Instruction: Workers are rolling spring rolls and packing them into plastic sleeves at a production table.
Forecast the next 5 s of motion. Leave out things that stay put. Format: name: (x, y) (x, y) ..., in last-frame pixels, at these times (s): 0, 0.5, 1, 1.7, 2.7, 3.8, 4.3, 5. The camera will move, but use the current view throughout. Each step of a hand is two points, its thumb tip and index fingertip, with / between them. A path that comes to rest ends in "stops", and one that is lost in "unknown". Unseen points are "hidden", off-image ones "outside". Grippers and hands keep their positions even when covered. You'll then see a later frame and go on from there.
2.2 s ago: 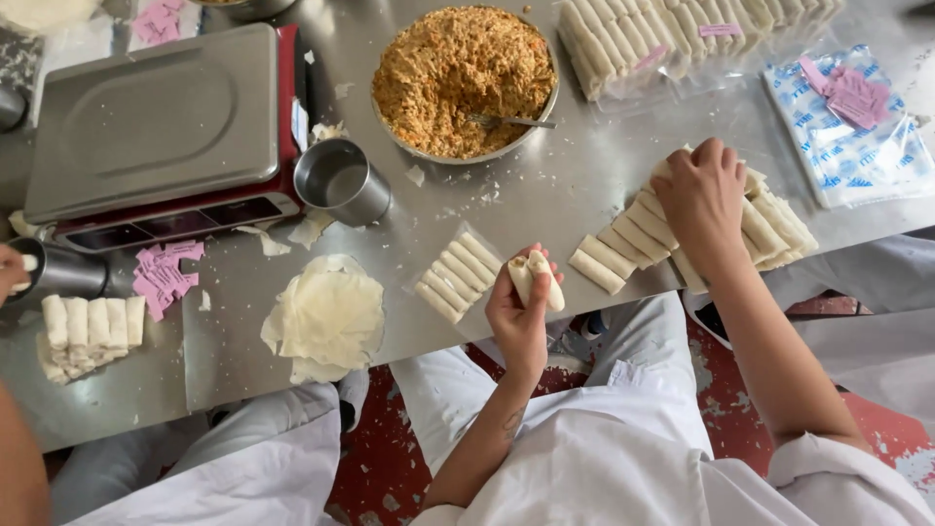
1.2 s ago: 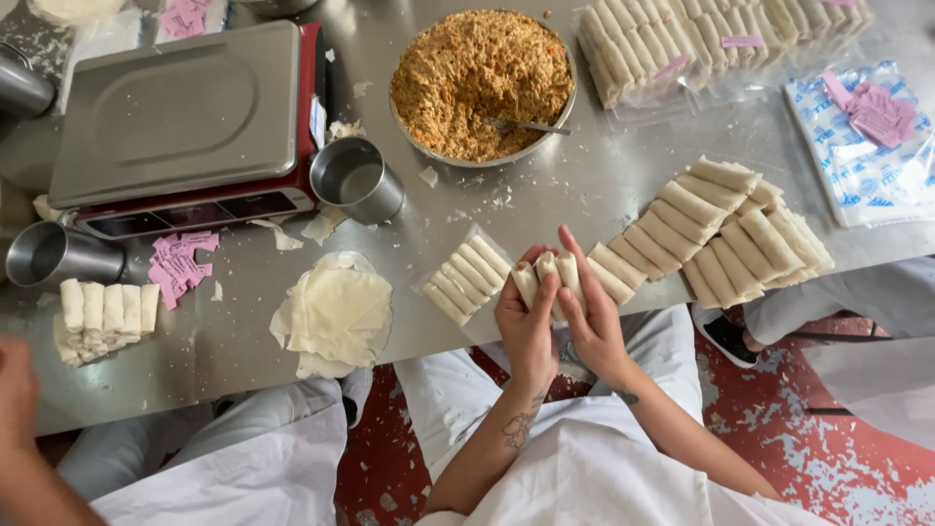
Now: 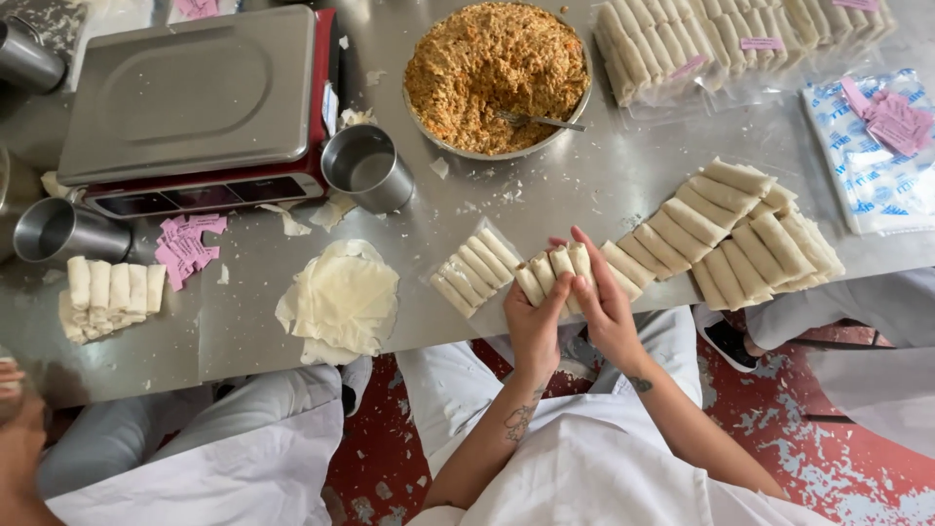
bunch of spring rolls: (555, 275) (562, 288) (551, 282) (562, 278) (538, 284) (543, 282) (529, 263) (634, 351)
left hand: (570, 272)/(553, 251) (579, 283)/(563, 262) (553, 278)/(548, 261) (578, 280)/(554, 253) (556, 283)/(535, 259) (542, 281)/(524, 256) (490, 267)/(467, 221) (545, 347)/(554, 325)
right hand: (581, 273)/(578, 226) (646, 223)/(639, 195) (713, 222)/(736, 201) (591, 278)/(589, 229) (706, 241)/(715, 224) (587, 272)/(574, 228) (521, 308)/(565, 222) (650, 397)/(640, 316)

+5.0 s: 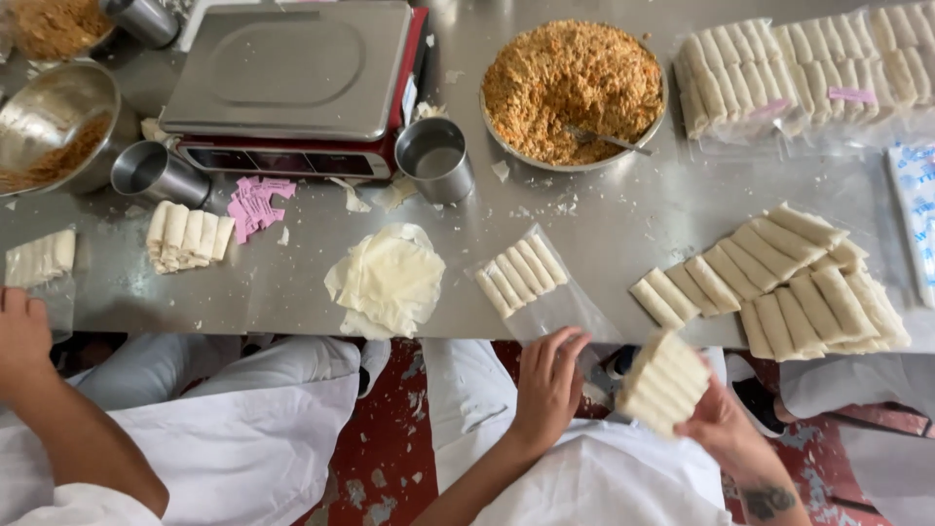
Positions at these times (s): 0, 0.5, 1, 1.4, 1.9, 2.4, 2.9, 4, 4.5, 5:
bunch of spring rolls: (663, 381) (606, 377) (606, 373) (609, 363) (573, 335) (571, 347) (530, 300) hidden hidden hidden
clear plastic sleeve of spring rolls: (532, 283) (532, 289) (536, 297) (540, 295) (543, 304) (542, 311) (516, 281) (525, 285) (525, 285) (532, 298)
left hand: (576, 359)/(590, 338) (546, 378)/(572, 359) (573, 387)/(584, 385) (600, 370)/(608, 369) (594, 368)/(601, 375) (586, 385)/(593, 376) (546, 351)/(554, 340) (435, 405)/(441, 389) (165, 252)/(169, 251) (386, 273)/(391, 258)
right hand: (673, 431)/(675, 348) (611, 418)/(620, 352) (602, 411)/(628, 353) (600, 409)/(629, 350) (582, 379)/(599, 320) (579, 386)/(601, 332) (525, 328)/(555, 282) (575, 348)/(610, 333) (562, 335)/(569, 310) (584, 306)/(562, 296)

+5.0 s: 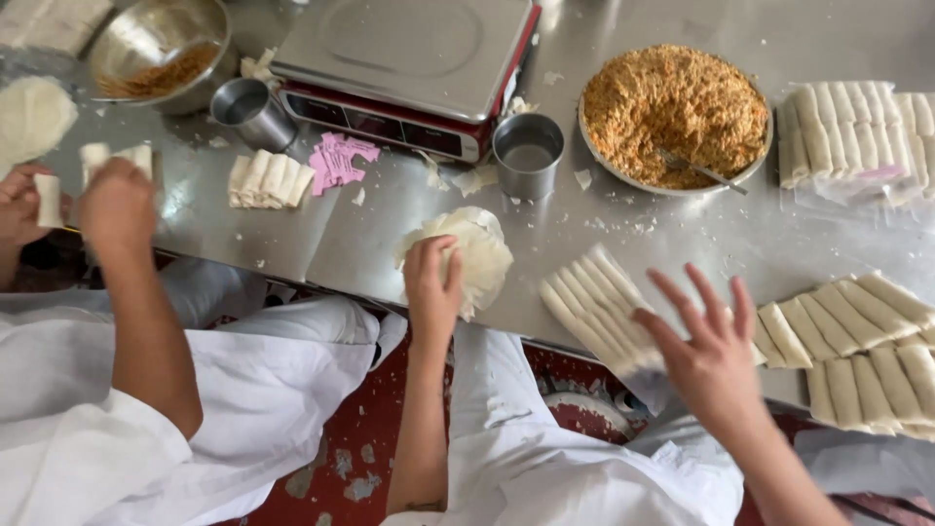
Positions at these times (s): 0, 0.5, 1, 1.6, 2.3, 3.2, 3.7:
clear plastic sleeve of spring rolls: (602, 310) (470, 63) (441, 56) (439, 53) (605, 285) stops
left hand: (455, 255)/(461, 242) (448, 251)/(433, 242) (449, 249)/(425, 234) (449, 250)/(426, 234) (474, 253)/(456, 234) (583, 413)/(585, 362) (602, 391)/(591, 340)
right hand: (657, 328)/(636, 315) (503, 38)/(490, 34) (488, 96)/(504, 3) (466, 89)/(457, 16) (636, 283)/(634, 272) outside outside

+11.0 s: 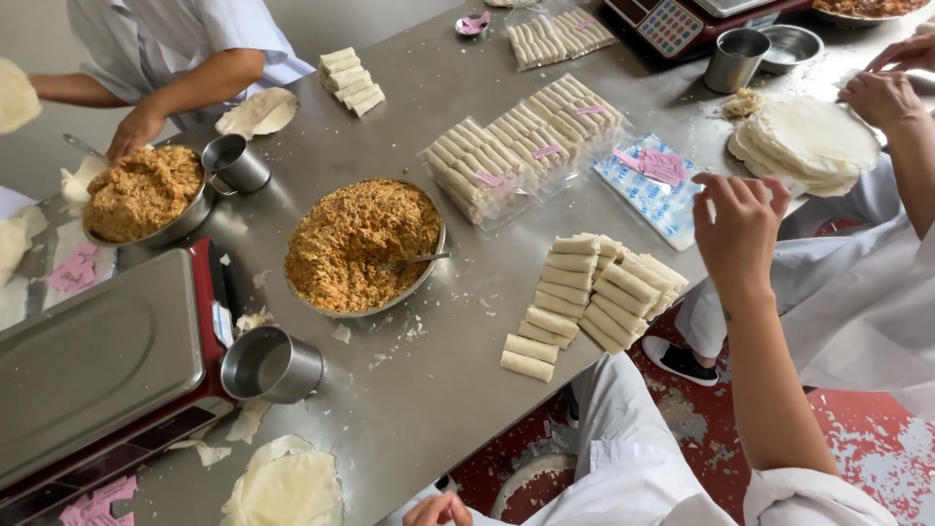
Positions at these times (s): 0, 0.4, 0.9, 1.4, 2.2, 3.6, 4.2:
empty clear plastic sleeve: hidden hidden (429, 442) (457, 440) (425, 418) (404, 404) (404, 404)
bunch of spring rolls: hidden hidden hidden hidden (511, 346) (467, 388) (472, 407)
left hand: (449, 499)/(452, 498) (510, 446)/(476, 410) (315, 467)/(352, 403) (401, 431)/(424, 456) (441, 377)/(427, 361) (464, 390)/(484, 378) (449, 400)/(465, 379)
right hand: (702, 190)/(695, 185) (493, 475)/(476, 455) (480, 389)/(489, 400) (483, 388)/(480, 387) (521, 363)/(507, 351) (510, 361)/(502, 377) (491, 321)/(489, 292)

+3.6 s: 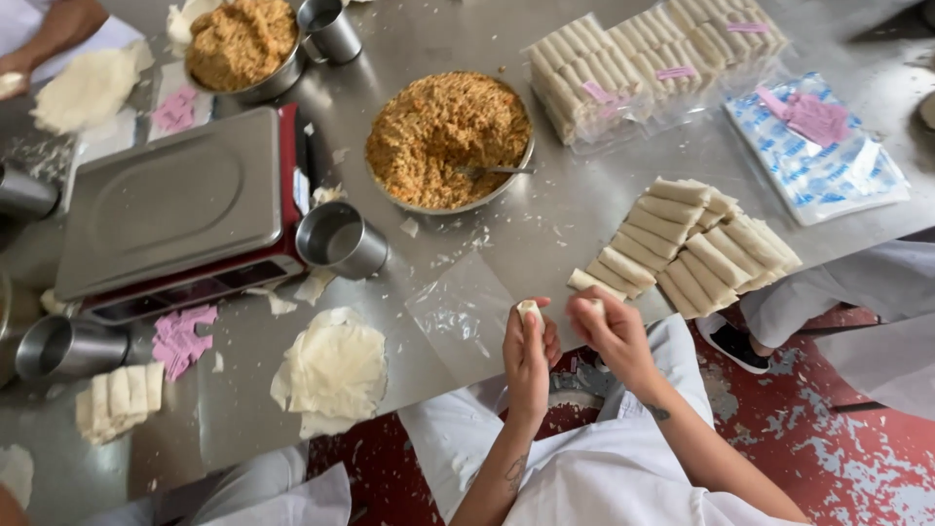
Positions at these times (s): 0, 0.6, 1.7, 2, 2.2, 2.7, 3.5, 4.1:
bunch of spring rolls: (529, 313) (527, 332) (515, 322) (512, 321) (517, 316) (534, 330) (551, 317) (538, 313)
left hand: (526, 314)/(548, 308) (506, 320)/(526, 304) (516, 313)/(508, 295) (515, 310)/(505, 292) (523, 309)/(512, 290) (541, 321)/(533, 300) (560, 311)/(543, 292) (563, 315)/(550, 292)
right hand: (579, 297)/(566, 311) (567, 252)/(572, 221) (637, 236)/(634, 241) (546, 301)/(548, 246) (527, 315)/(522, 271) (633, 253)/(638, 224) (576, 302)/(566, 279) (569, 325)/(543, 273)

